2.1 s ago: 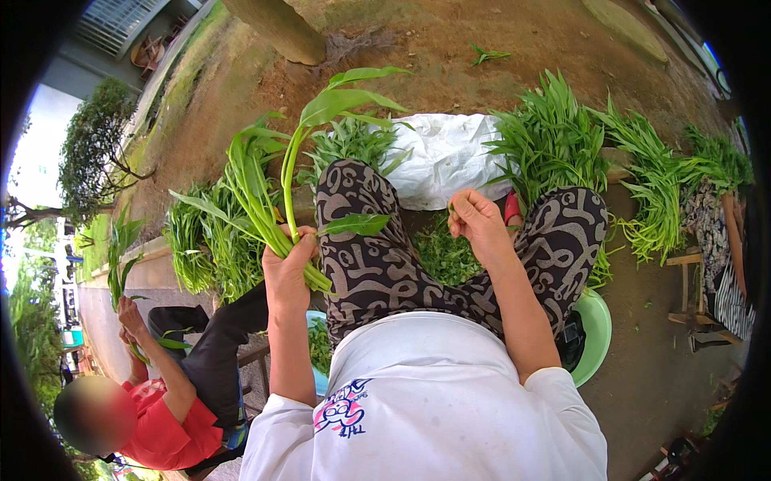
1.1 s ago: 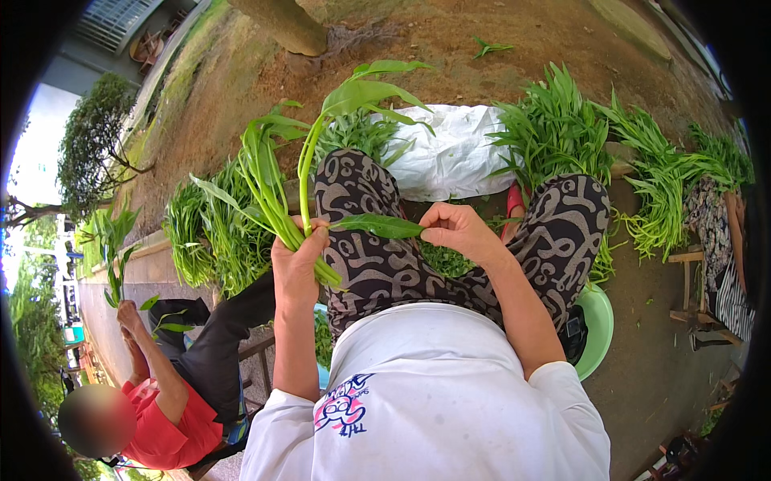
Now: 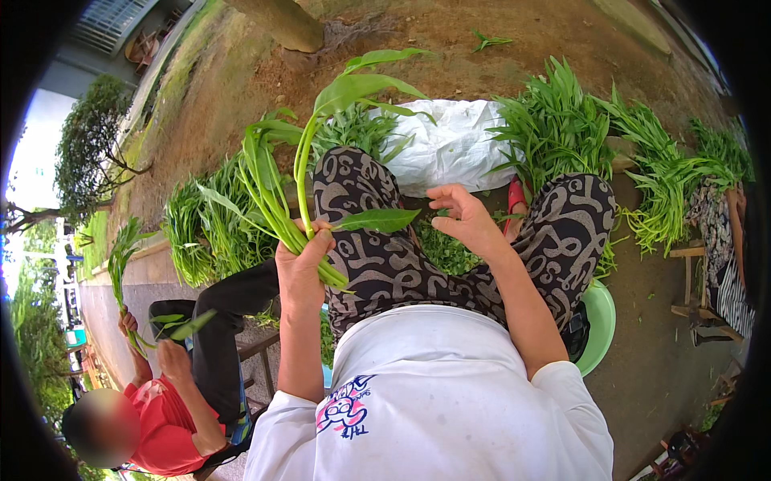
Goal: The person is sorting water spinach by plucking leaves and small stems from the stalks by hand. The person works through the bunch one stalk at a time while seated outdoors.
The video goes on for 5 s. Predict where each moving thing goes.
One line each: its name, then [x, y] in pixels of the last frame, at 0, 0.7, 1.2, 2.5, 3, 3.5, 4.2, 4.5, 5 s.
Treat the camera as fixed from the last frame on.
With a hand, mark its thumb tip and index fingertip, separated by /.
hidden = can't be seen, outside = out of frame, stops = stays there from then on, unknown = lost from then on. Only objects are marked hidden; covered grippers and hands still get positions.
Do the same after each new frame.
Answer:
left hand: [326, 233]/[313, 229] [334, 235]/[327, 232] [333, 236]/[326, 233] [334, 234]/[328, 232] [334, 235]/[325, 230] [335, 235]/[325, 229] [332, 236]/[323, 232] [334, 235]/[324, 233] [342, 235]/[334, 233]
right hand: [434, 213]/[431, 201] [435, 218]/[431, 215] [433, 218]/[429, 209] [437, 209]/[431, 210] [450, 193]/[450, 194] [430, 214]/[430, 199] [426, 225]/[421, 215] [429, 220]/[426, 213] [432, 214]/[428, 213]

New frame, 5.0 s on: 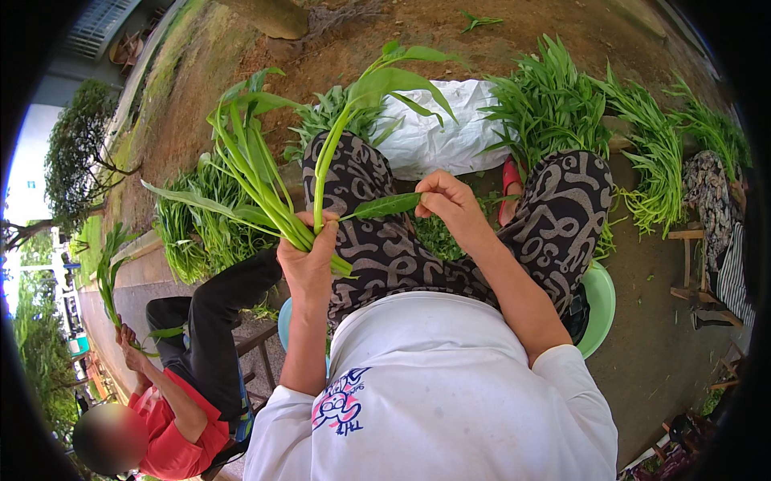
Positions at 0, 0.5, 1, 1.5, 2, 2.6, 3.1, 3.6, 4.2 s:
right hand: [425, 197]/[420, 197] [439, 180]/[433, 179] [413, 207]/[410, 182] [417, 203]/[412, 193] [412, 209]/[409, 198] [416, 209]/[414, 206] [434, 184]/[429, 188] [410, 209]/[408, 192] [409, 214]/[410, 201]

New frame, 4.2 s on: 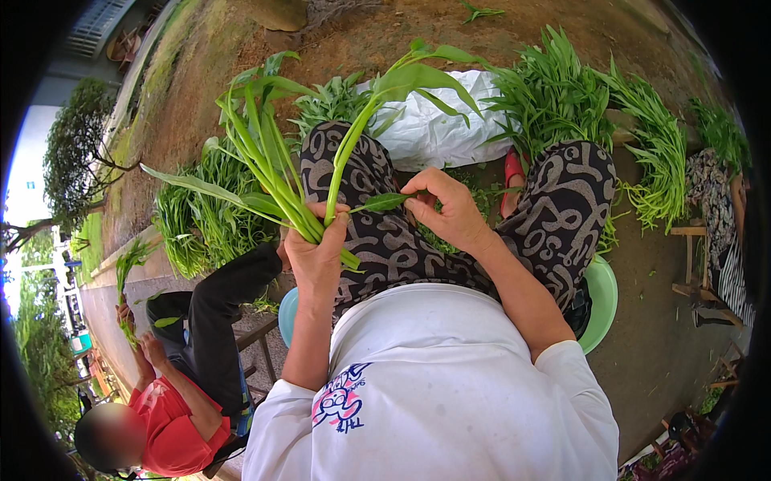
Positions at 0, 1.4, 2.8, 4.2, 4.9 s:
bunch of water spinach stalks: [277, 182] [283, 179] [292, 177] [302, 179] [306, 180]
left hand: [345, 217]/[337, 214] [348, 209]/[347, 205] [356, 214]/[353, 210] [363, 216]/[361, 213] [367, 220]/[367, 216]
right hand: [410, 206]/[411, 192] [412, 200]/[408, 188] [421, 194]/[418, 183] [414, 209]/[407, 199] [414, 218]/[412, 210]

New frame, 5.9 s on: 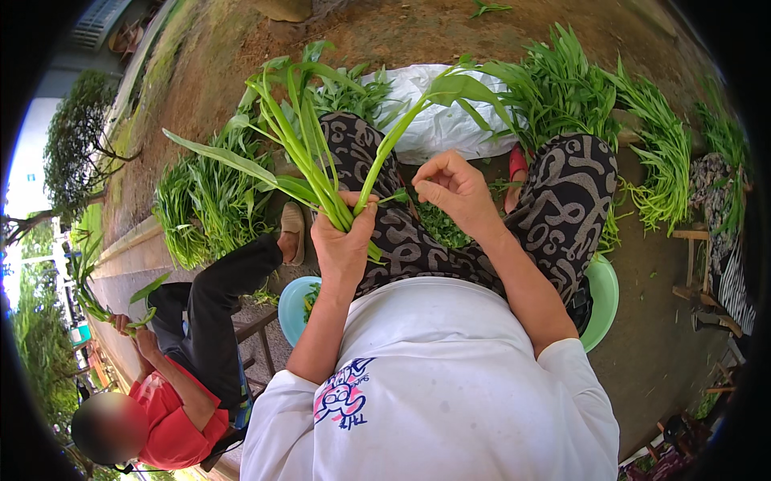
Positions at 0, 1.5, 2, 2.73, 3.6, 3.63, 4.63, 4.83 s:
bunch of water spinach stalks: hidden [324, 168] [344, 169] [335, 171] [327, 172] [326, 172] [336, 170] [340, 170]
right hand: [421, 187]/[424, 181] [420, 186]/[422, 170] [415, 197]/[417, 194] [425, 198]/[422, 191] [417, 202]/[414, 191] [417, 202]/[413, 191] stops

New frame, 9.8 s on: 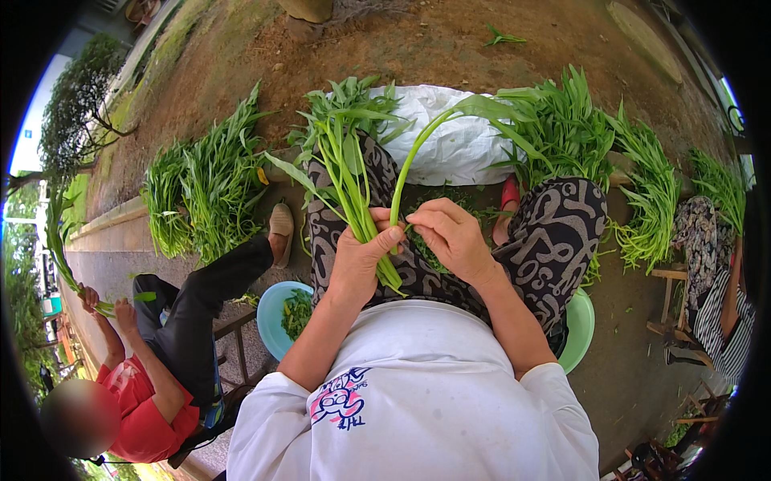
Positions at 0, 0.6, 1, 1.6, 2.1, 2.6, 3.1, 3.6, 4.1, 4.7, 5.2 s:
bunch of water spinach stalks: [352, 184] [352, 185] [352, 185] [352, 184] [352, 183] [351, 182] [353, 185] [353, 184] [350, 182] [242, 173] [259, 195]
left hand: [397, 230]/[390, 214] [397, 229]/[392, 214] [395, 229]/[388, 216] [395, 227]/[392, 214] [396, 225]/[392, 214] [394, 226]/[389, 214] [396, 227]/[394, 216] [398, 226]/[396, 215] [396, 226]/[394, 214] [275, 180]/[273, 174] [294, 198]/[288, 196]
right hand: [422, 225]/[420, 217] [422, 234]/[422, 228] [432, 217]/[441, 210] [420, 234]/[418, 228] [416, 236]/[416, 233] [424, 222]/[428, 213] [414, 241]/[413, 232] [416, 244]/[415, 237] [412, 235]/[411, 242] [438, 207]/[442, 197] [448, 203]/[450, 196]

